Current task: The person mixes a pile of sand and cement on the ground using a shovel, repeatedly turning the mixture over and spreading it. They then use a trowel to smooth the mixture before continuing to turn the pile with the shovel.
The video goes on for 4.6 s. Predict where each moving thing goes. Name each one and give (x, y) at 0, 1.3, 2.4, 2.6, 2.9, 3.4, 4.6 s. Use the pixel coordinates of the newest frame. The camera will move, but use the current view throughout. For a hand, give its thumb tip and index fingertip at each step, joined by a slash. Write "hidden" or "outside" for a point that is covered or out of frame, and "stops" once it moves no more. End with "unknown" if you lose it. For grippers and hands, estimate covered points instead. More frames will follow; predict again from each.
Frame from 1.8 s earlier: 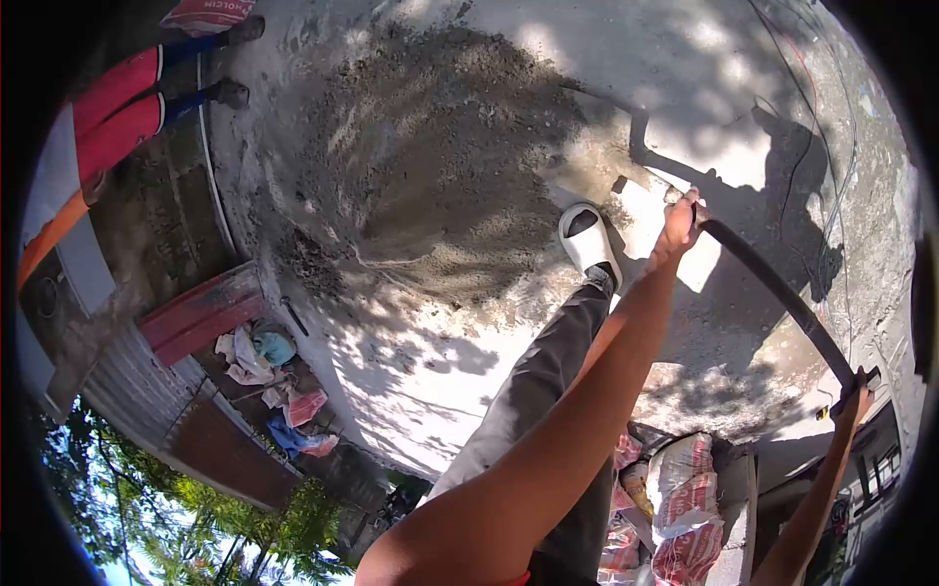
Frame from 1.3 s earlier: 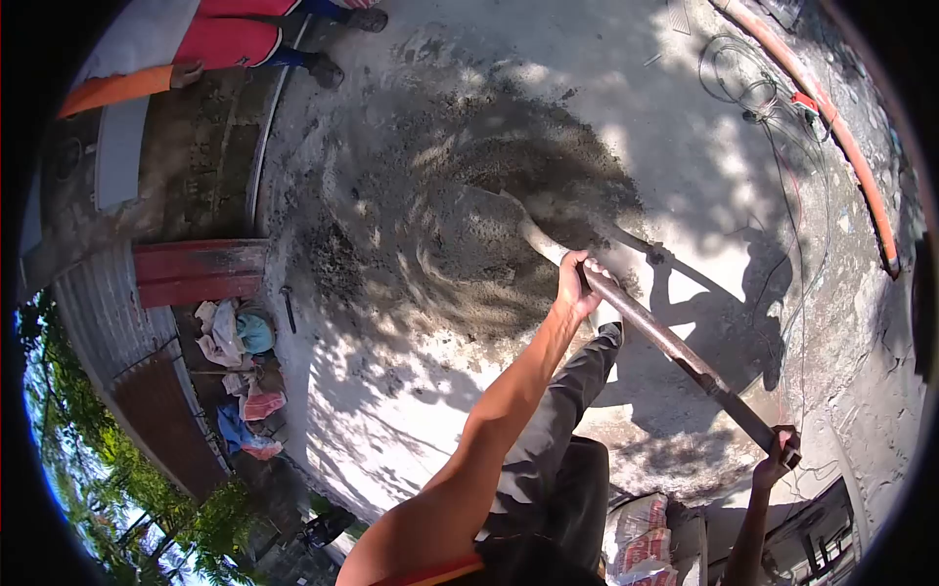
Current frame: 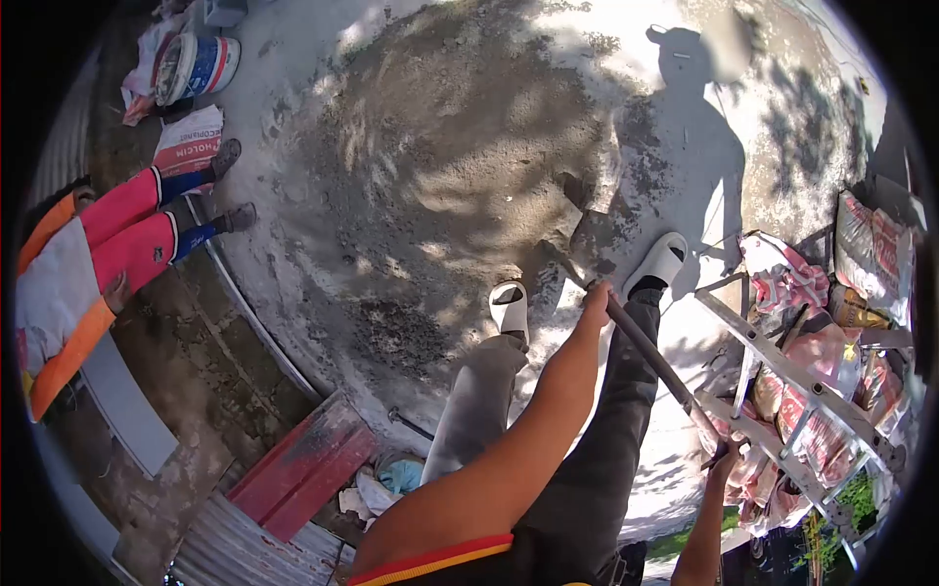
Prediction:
long-handled metal shovel: (624, 322) (523, 384) outside outside (305, 507) (353, 524) (175, 399)
left hand: (608, 281)/(607, 286) (526, 350)/(523, 355) (322, 544)/(330, 517) (304, 471)/(303, 448) (374, 500)/(370, 495) (297, 486)/(295, 481) (201, 341)/(206, 330)
right hand: (730, 437)/(728, 439) (565, 501)/(563, 503) unknown

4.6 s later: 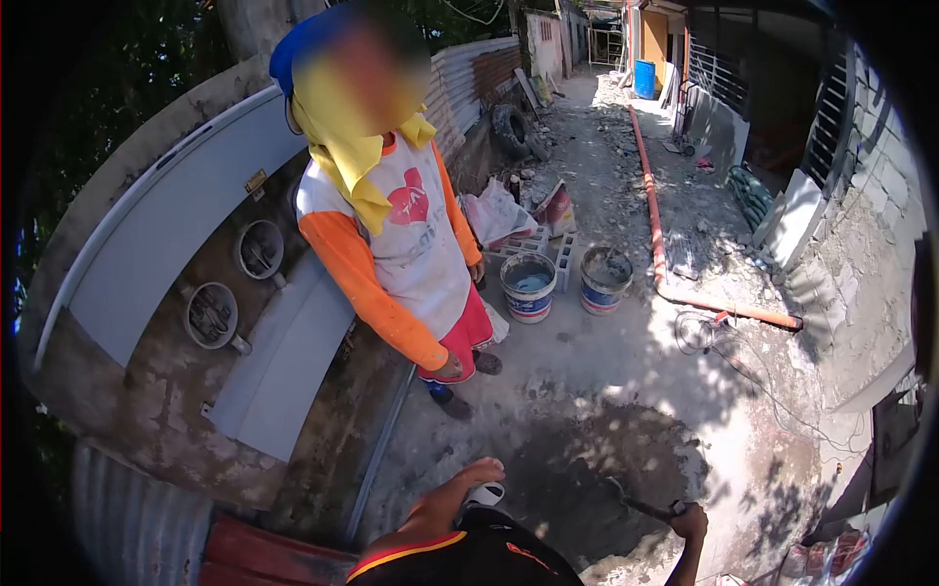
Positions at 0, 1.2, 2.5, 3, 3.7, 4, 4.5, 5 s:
long-handled metal shovel: (643, 507) (652, 511) (657, 512) (655, 509) (646, 544) (597, 569) outside (613, 581)
left hand: (500, 478)/(498, 474) (517, 503)/(515, 500) outside (530, 576)/outside (607, 530)/(595, 539) (600, 553)/(596, 557) outside (629, 572)/(623, 573)
right hand: (668, 514)/(679, 514) (687, 512)/(694, 507) (684, 515)/(694, 512) (687, 511)/(696, 511) outside outside outside outside

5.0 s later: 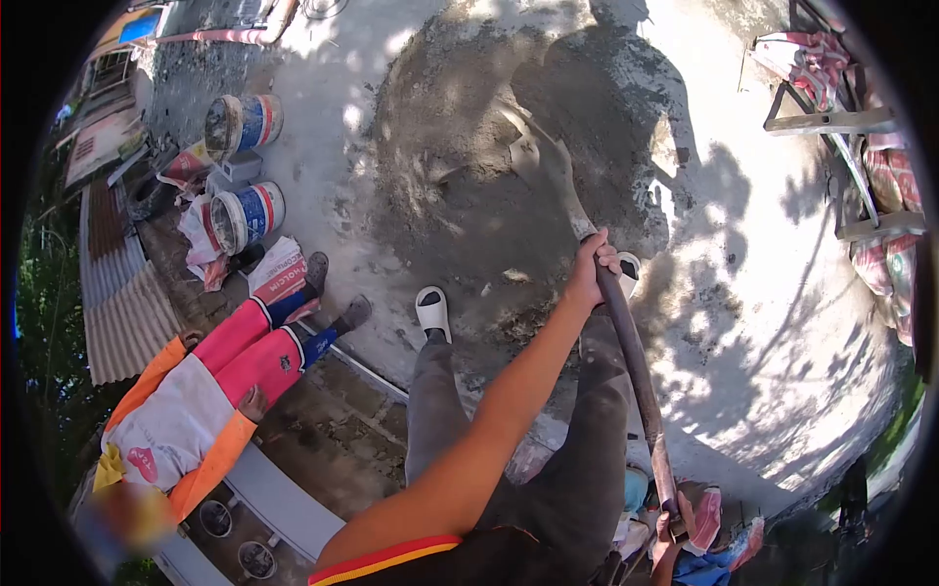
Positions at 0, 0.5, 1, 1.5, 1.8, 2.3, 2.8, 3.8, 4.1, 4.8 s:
long-handled metal shovel: (607, 286) (569, 203) (447, 183) (383, 231) (417, 264) (614, 235) (502, 272) (484, 309) (507, 156) (327, 187)
left hand: (615, 241)/(608, 253) (554, 160)/(557, 173) (446, 150)/(450, 158) (408, 183)/(410, 194) (420, 217)/(420, 225) (592, 190)/(587, 203) (499, 232)/(499, 243) (480, 262)/(480, 273) (479, 128)/(489, 137) (354, 185)/(353, 184)
right hand: (666, 513)/(681, 496) (738, 431)/(721, 449) (463, 371)/(509, 390) (388, 368)/(400, 387) (527, 420)/(528, 423) (788, 493)/(785, 487) (613, 464)/(618, 472) (662, 480)/(667, 463) (828, 230)/(831, 239) (147, 156)/(151, 142)

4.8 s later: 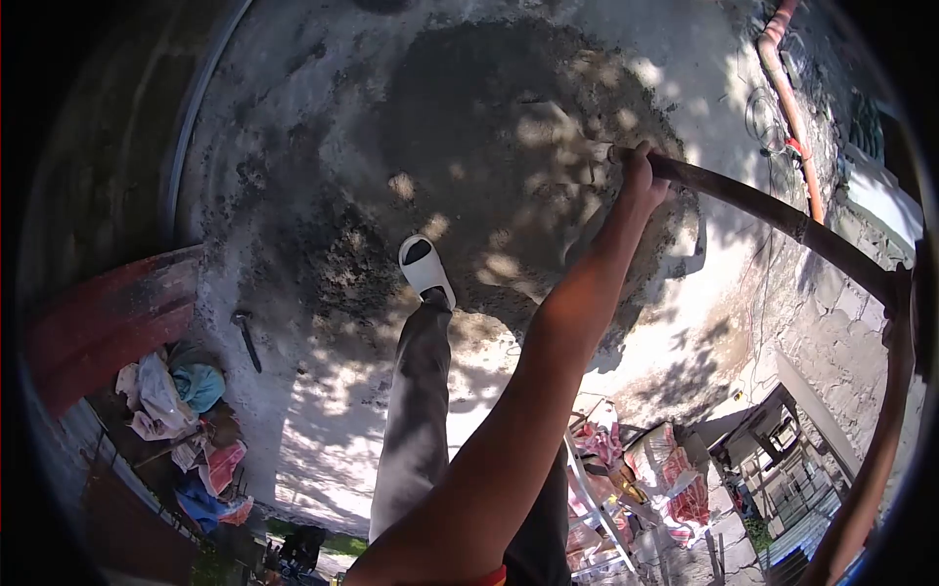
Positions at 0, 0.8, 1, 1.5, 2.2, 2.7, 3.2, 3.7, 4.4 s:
long-handled metal shovel: (690, 176) (648, 325) (607, 360) (574, 413) (699, 398) (615, 399) (545, 410) (559, 261) (617, 370)
left hand: (642, 141)/(647, 146) (604, 250)/(608, 256) (589, 290)/(594, 297) (566, 360)/(564, 366) (701, 359)/(692, 365) (621, 357)/(616, 363) (560, 355)/(550, 360) (560, 175)/(563, 179) (554, 258)/(561, 253)
right hand: (898, 269)/(894, 272) (784, 449)/(784, 445) (724, 501)/(726, 496) (640, 529)/(643, 528) (713, 528)/(716, 525) (648, 541)/(643, 546) (560, 582)/(566, 577) (722, 517)/(721, 518) (724, 530)/(730, 538)

